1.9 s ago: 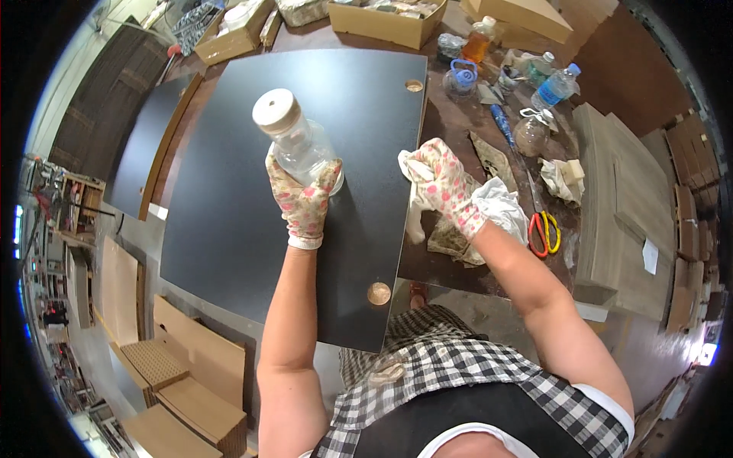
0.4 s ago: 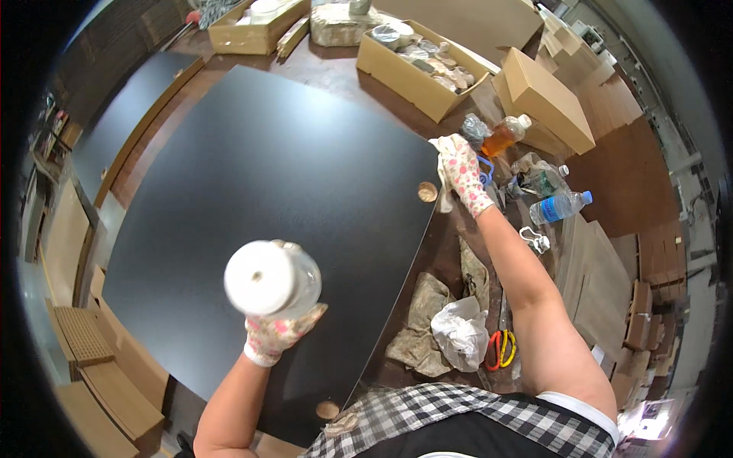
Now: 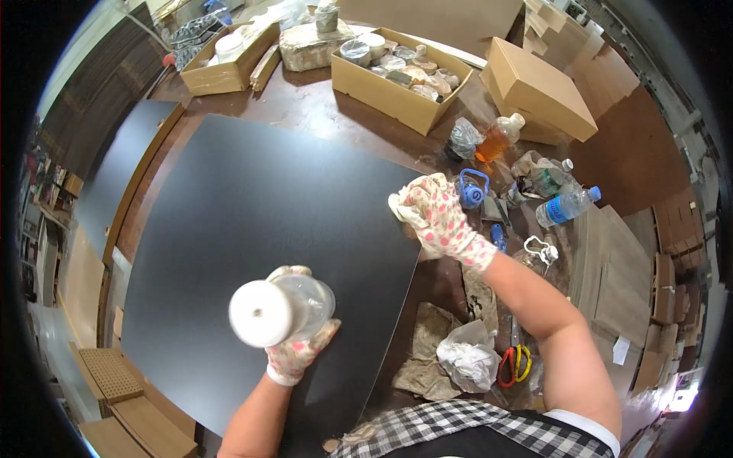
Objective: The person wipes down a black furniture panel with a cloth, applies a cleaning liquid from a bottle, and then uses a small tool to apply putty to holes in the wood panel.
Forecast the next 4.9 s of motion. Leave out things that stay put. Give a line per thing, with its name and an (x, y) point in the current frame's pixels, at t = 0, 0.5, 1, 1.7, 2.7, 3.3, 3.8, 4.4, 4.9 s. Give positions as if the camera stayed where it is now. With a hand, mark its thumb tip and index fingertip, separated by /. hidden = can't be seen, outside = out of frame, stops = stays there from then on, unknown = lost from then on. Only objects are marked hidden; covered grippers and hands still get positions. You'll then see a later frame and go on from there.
clear plastic bottle with white cap: (286, 309) (307, 309) (342, 302) outside outside (463, 325) (499, 231) (501, 241) (527, 258)
cream wiping cloth: (407, 212) (399, 184) (274, 228) (209, 375) (401, 399) (469, 400) (485, 375) (452, 366) (465, 352)
left hand: (337, 324)/(292, 274) (353, 326)/(305, 273) (359, 322)/(315, 276) outside/(155, 450) outside/(205, 431) (463, 348)/(445, 298) (506, 256)/(491, 220) (491, 266)/(486, 234) (471, 342)/(492, 299)
right hand: (408, 199)/(411, 188) (386, 169)/(388, 166) (279, 226)/(273, 220) (203, 371)/(195, 368) (390, 396)/(389, 376) (461, 399)/(455, 387) (478, 373)/(472, 360) (454, 356)/(449, 342) (465, 332)/(467, 312)

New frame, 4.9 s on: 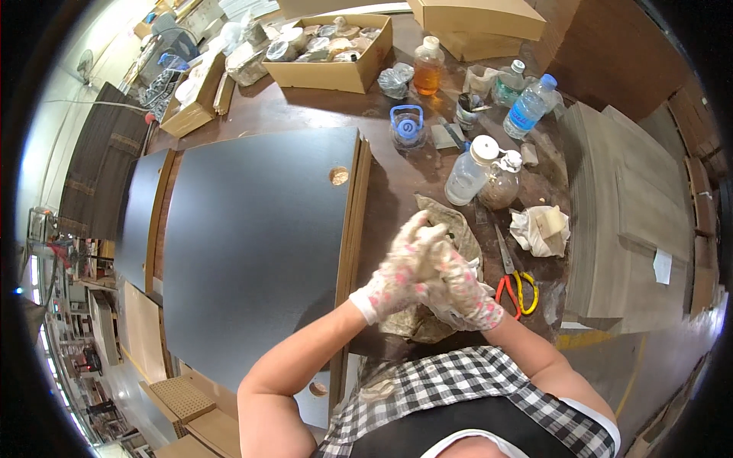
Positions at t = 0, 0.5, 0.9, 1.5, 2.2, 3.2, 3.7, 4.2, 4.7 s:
clear plastic bottle with white cap: (470, 173) (463, 174) (577, 148) (569, 175) stops
cream wiping cloth: (433, 286) (406, 277) (414, 281) (396, 292) (329, 331) hidden hidden (238, 367) (226, 335)
stack of black furniture panels: (258, 246) (258, 246) (258, 246) (258, 246) (258, 246) (266, 250) (219, 242) (217, 232) (202, 234)
left hand: (435, 275)/(439, 224) (387, 279)/(406, 261) (416, 282)/(407, 276) (400, 293)/(403, 285) (352, 309)/(364, 289) unknown
right hand: (433, 266)/(430, 245) (462, 146)/(465, 118) (597, 119)/(610, 102) (439, 216)/(432, 200) (385, 270)/(378, 249) (368, 265)/(371, 247) (302, 245)/(303, 213) (296, 233)/(302, 207) (430, 154)/(429, 143)

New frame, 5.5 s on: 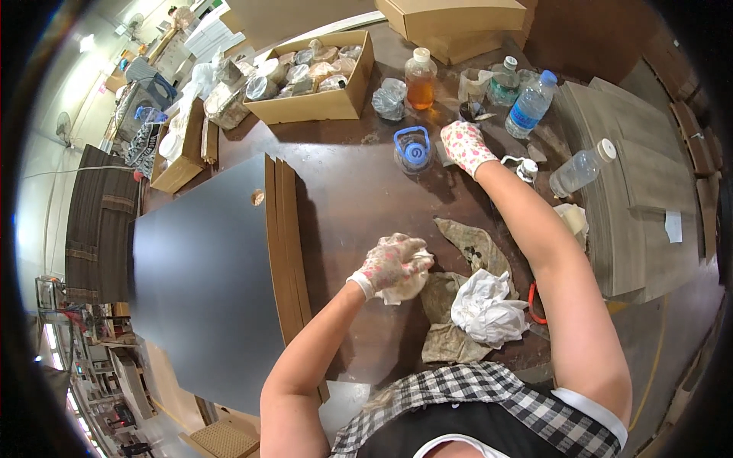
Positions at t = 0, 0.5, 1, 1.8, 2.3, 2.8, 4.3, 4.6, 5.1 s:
small jug with blue cap and handle: (412, 151) (410, 150) (361, 178) stops
black putty cup: (471, 112) (471, 112) (414, 156) (336, 313) (281, 388) (265, 378) (277, 382) stops
small metal putty blade: (483, 117) (483, 117) (447, 160) (323, 305) (271, 367) (256, 235) (264, 379) (266, 377) (270, 382)
left hand: (424, 255)/(421, 241) (412, 165)/(416, 141) (362, 188)/(351, 160) (363, 337)/(316, 286) (302, 402)/(261, 376) (286, 387)/(246, 365) (296, 393)/(263, 367) (298, 393)/(267, 366) (300, 394)/(269, 369)
right hand: (454, 141)/(455, 140) (455, 138)/(456, 132) (411, 168)/(425, 139) (348, 333)/(328, 283) (294, 369)/(283, 356) (271, 232)/(268, 218) (284, 372)/(276, 367) (280, 367)/(283, 367) (287, 373)/(285, 368)

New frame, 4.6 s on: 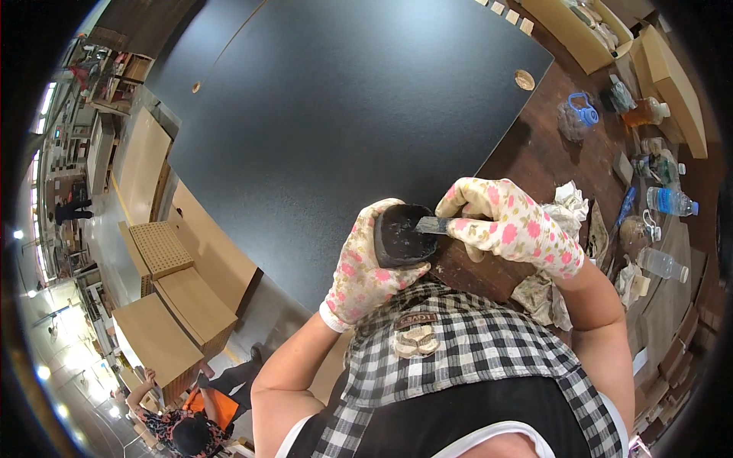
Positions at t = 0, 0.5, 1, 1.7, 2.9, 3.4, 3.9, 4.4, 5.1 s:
black putty cup: (405, 236) (410, 240) (408, 248) (425, 240) (479, 181) stops
small metal putty blade: (433, 226) (431, 234) (429, 243) (462, 234) (543, 115) (536, 115) (534, 114) (533, 113) (524, 110)
left hand: (428, 266)/(404, 205) (433, 269)/(408, 212) (433, 274)/(407, 218) (442, 270)/(421, 209) (482, 208)/(488, 144) (480, 205)/(489, 143) (482, 206)/(490, 142) (480, 205)/(489, 143) (479, 211)/(488, 145)
right hand: (458, 224)/(452, 223) (459, 236)/(454, 227) (454, 240)/(452, 239) (485, 228)/(478, 222) (551, 138)/(549, 112) (549, 138)/(544, 114) (546, 135)/(542, 113) (547, 135)/(542, 113) (536, 134)/(532, 108)

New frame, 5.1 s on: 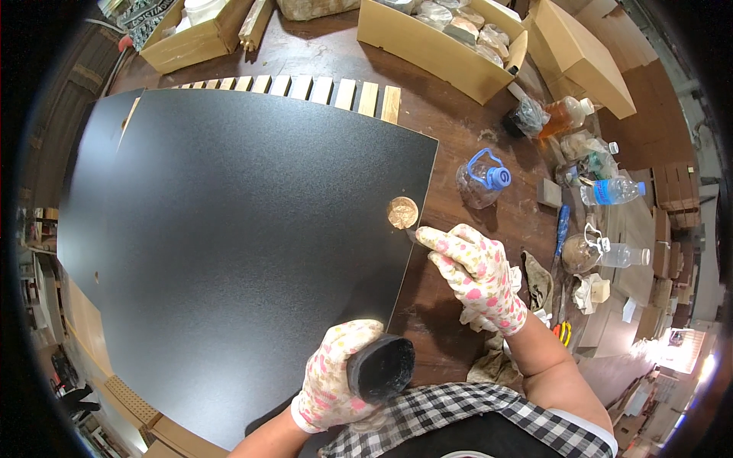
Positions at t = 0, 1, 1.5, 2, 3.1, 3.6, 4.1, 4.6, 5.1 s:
black putty cup: (381, 368) (380, 369) (380, 369) (380, 368) (380, 368) (379, 368) (378, 367) (368, 366) (360, 358)
small metal putty blade: (413, 236) (408, 235) (402, 235) (401, 234) (400, 235) (397, 235) (418, 219) (455, 206) (511, 274)
right hand: (436, 257)/(422, 233) (429, 256)/(417, 234) (426, 256)/(410, 233) (431, 253)/(411, 233) (443, 261)/(413, 233) (439, 264)/(410, 236) (453, 247)/(427, 223) (459, 228)/(456, 193) (498, 272)/(502, 255)

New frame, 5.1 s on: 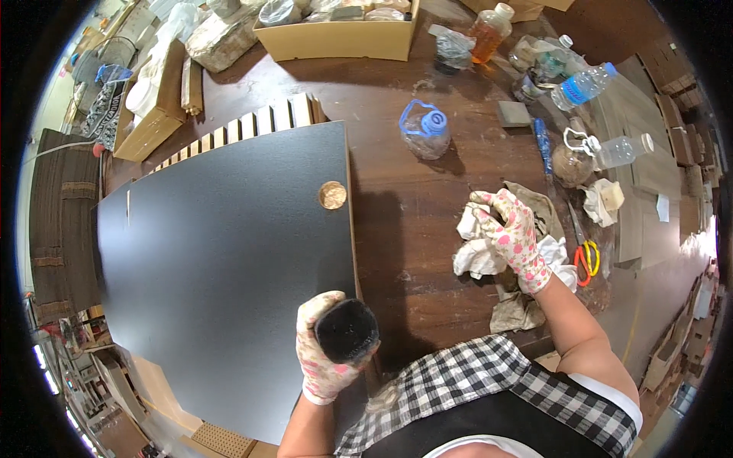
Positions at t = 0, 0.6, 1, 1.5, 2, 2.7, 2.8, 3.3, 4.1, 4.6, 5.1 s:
cream wiping cloth: (479, 243) (408, 252) (371, 265) (369, 261) (371, 247) (376, 243) (375, 244) (370, 247) (377, 236) (374, 243) (388, 241)
black putty cup: (346, 331) (355, 324) stops
small metal putty blade: (493, 213) (444, 205) (338, 224) (353, 231) (370, 182) (377, 195) (374, 203) (368, 192) (317, 231) (377, 166) (365, 180)
left hand: (379, 341)/(331, 301) (381, 333)/(340, 296) stops
right hand: (477, 215)/(476, 197) (419, 212)/(419, 195) (356, 227)/(338, 211) (377, 223)/(348, 215) (359, 183)/(354, 171) (365, 198)/(357, 185) (363, 207)/(354, 196) (356, 199)/(347, 187) (341, 231)/(333, 221) (356, 174)/(351, 169) (357, 194)/(358, 188)

